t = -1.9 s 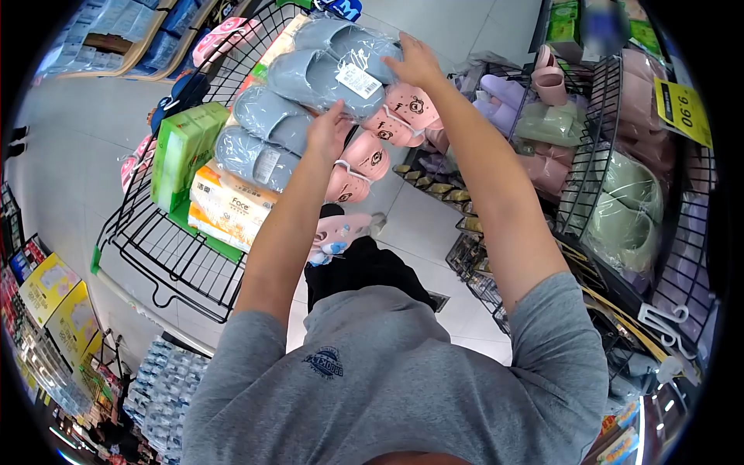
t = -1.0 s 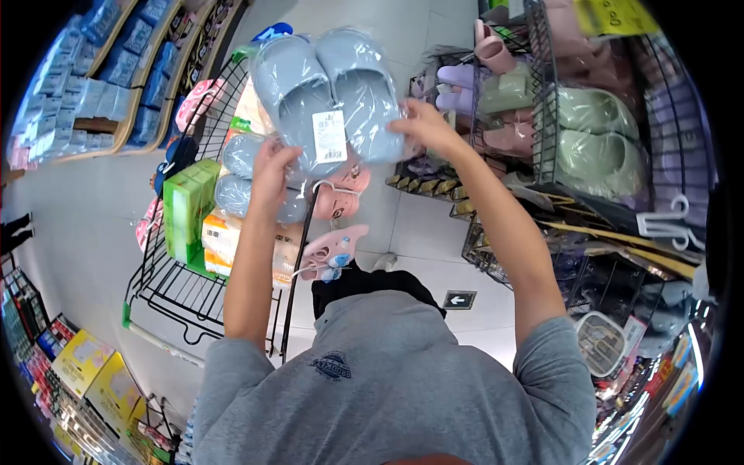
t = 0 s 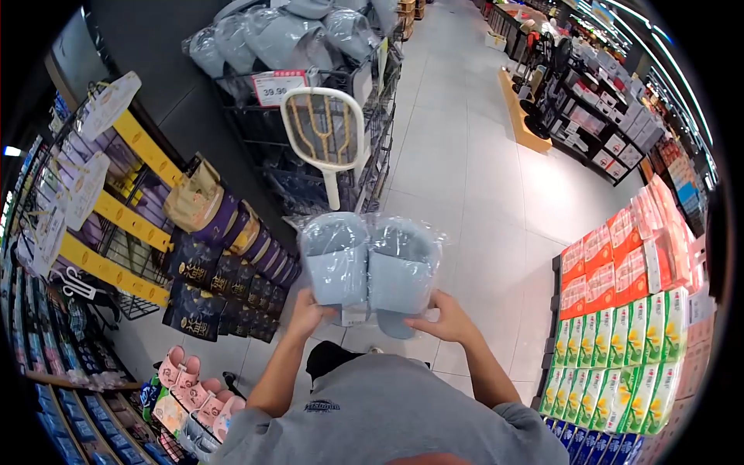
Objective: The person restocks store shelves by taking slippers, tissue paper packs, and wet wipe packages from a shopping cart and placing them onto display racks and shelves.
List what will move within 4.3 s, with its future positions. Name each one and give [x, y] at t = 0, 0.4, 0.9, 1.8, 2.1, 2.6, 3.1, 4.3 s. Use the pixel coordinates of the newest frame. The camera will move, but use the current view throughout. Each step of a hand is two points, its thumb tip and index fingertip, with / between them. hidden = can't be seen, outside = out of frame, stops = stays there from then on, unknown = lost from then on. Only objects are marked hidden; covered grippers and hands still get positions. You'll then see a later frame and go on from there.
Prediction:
gray-blue slippers in plastic wrap: [369, 270] [465, 178] [486, 64] [351, 7] [349, 12] [342, 15] [347, 17] [354, 13]
left hand: [333, 316]/[338, 293] [427, 188]/[427, 168] [453, 71]/[451, 59] [380, 18]/[368, 13] [385, 24]/[371, 20] [374, 29]/[359, 26] [386, 31]/[365, 29] [386, 8]/outside
right hand: [409, 328]/[411, 300] [492, 205]/[499, 192] [507, 88]/[513, 82] [393, 6]/outside [391, 9]/[384, 3] [394, 11]/[386, 8] [397, 16]/[391, 11] [389, 3]/outside

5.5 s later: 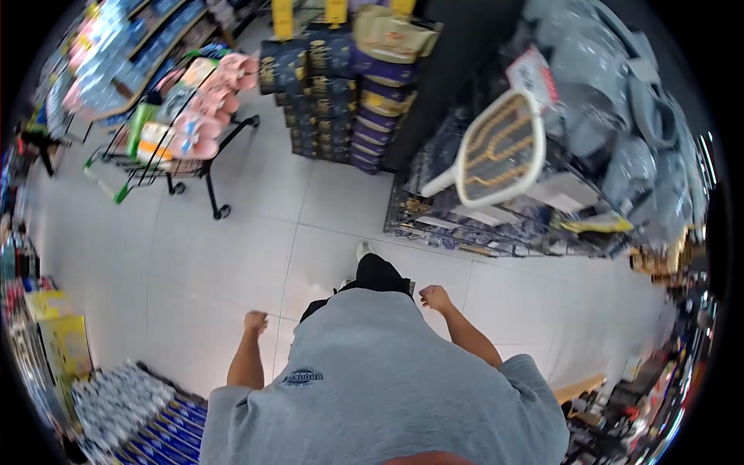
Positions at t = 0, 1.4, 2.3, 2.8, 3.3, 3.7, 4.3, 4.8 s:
gray-blue slippers in plastic wrap: hidden [158, 97] [171, 104] [163, 96] [191, 84] [267, 202] [479, 275] [659, 188]
left hand: [265, 312]/[266, 319] [165, 128]/[167, 130] [180, 117]/[182, 123] [162, 117]/[164, 118] [168, 110]/[181, 98] [238, 188]/[255, 179] [427, 201]/[477, 177] [661, 114]/[673, 89]
right hand: [419, 294]/[418, 295] [189, 100]/[195, 103] [191, 100]/[201, 90] [182, 86]/[191, 84] [188, 108]/[201, 100] [254, 249]/[275, 243] [462, 348]/[506, 349] unknown

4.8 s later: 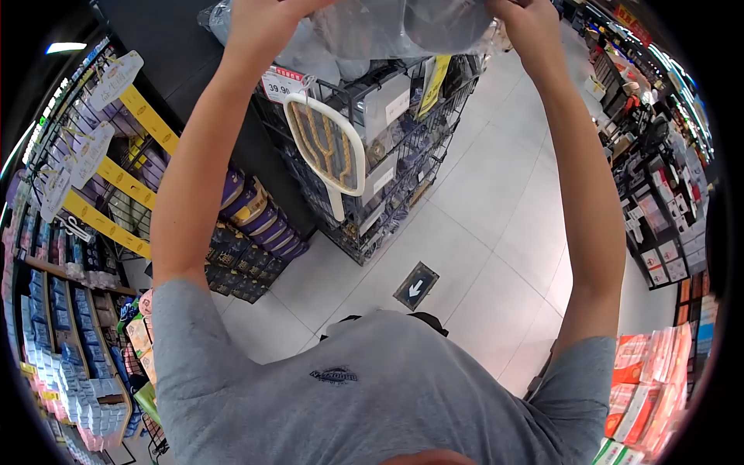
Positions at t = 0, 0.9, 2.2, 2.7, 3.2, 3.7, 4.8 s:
gray-blue slippers in plastic wrap: [395, 23] [367, 31] [367, 38] [351, 44] [351, 44] [351, 44] hidden
black wire shopping cart with green and white handle: [144, 355] [144, 355] [144, 355] [144, 355] [144, 355] [144, 355] [130, 408]
left hand: outside [345, 57]/[306, 43] [353, 54]/[365, 3] [380, 198]/[366, 175] [383, 456]/[385, 457] [228, 463]/[232, 463] [186, 445]/[194, 444]
right hand: [492, 2]/outside [404, 29]/[402, 12] [387, 42]/outside [426, 157]/[424, 136] [475, 308]/[479, 308] [312, 370]/[315, 366] [178, 438]/[184, 435]

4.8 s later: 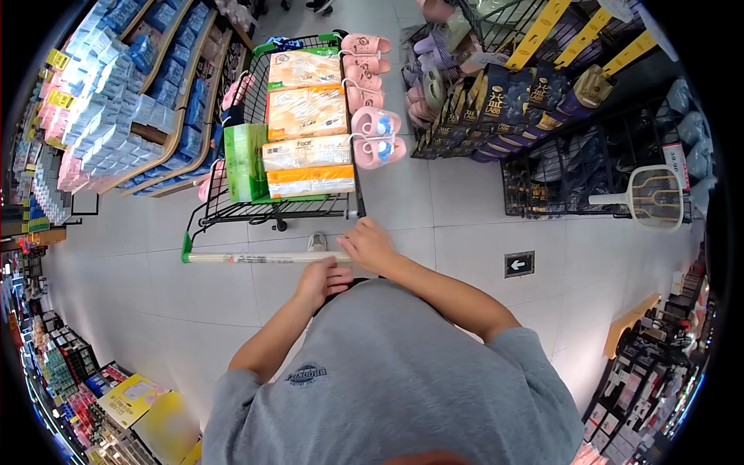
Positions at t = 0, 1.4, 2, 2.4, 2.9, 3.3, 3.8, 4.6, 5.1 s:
black wire shopping cart with green and white handle: [291, 145] [293, 139] [295, 125] [290, 122] [292, 129] [285, 130] [277, 133] [289, 127] [287, 106]
left hand: [323, 254]/[332, 258] [216, 232]/[214, 240] [226, 235]/[223, 242] [236, 242]/[232, 250] [238, 245]/[235, 247] [218, 248]/[217, 250] [201, 245]/[201, 244] [208, 226]/[207, 227] [198, 197]/[196, 197]
right hand: [341, 242]/[350, 241] [340, 223]/[349, 239] [340, 228]/[349, 241] [350, 226]/[352, 233] [332, 241]/[348, 244] [301, 262]/[330, 261] [276, 270]/[308, 275] [265, 257]/[296, 251] [247, 235]/[270, 223]

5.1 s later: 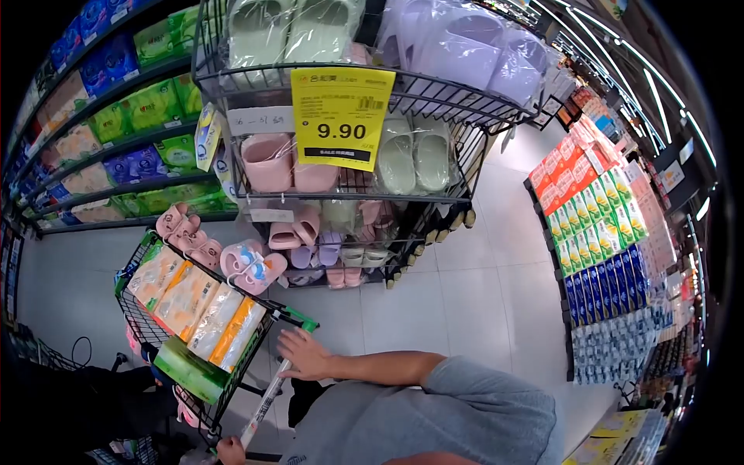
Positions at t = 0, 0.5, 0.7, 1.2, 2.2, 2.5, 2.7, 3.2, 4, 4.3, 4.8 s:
black wire shopping cart with green and white handle: [200, 325] [190, 318] [185, 312] [169, 285] [168, 227] [162, 226] [158, 228] [146, 231] [143, 239] stops
green tissue paper pack: [191, 370] [191, 370] [191, 370] [191, 370] [191, 370] [191, 370] [191, 370] [191, 370] [175, 293] [165, 275] [150, 229]
left hand: [230, 435]/[231, 441] [229, 431]/[232, 437] [226, 423]/[230, 430] [198, 376]/[203, 387] [190, 270]/[198, 282] [182, 263]/[188, 276] [179, 253]/[185, 265] [142, 257]/[141, 257] [151, 264]/[149, 264] [140, 245]/[137, 245] [115, 196]/[114, 196]
right hand: [283, 375]/[281, 346] [277, 362]/[280, 337] [271, 351]/[276, 326] [234, 288]/[244, 277] [211, 207]/[219, 200] [199, 222]/[205, 210] [196, 218]/[201, 207] [186, 211]/[188, 201] [166, 263]/[173, 274] [158, 243]/[164, 261] [148, 206]/[152, 219]

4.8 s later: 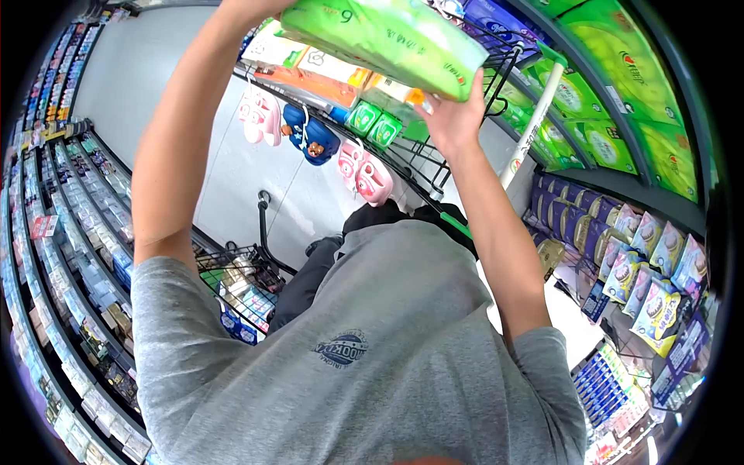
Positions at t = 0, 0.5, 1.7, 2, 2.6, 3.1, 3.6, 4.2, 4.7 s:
black wire shopping cart with green and white handle: [378, 110] [378, 110] [378, 110] [378, 110] [378, 110] [378, 110] [429, 84] [382, 79] [335, 68]
green tissue paper pack: [384, 41] outside hidden hidden hidden hidden hidden hidden hidden
right hand: [483, 72]/[443, 67] [608, 87]/[604, 75] unknown

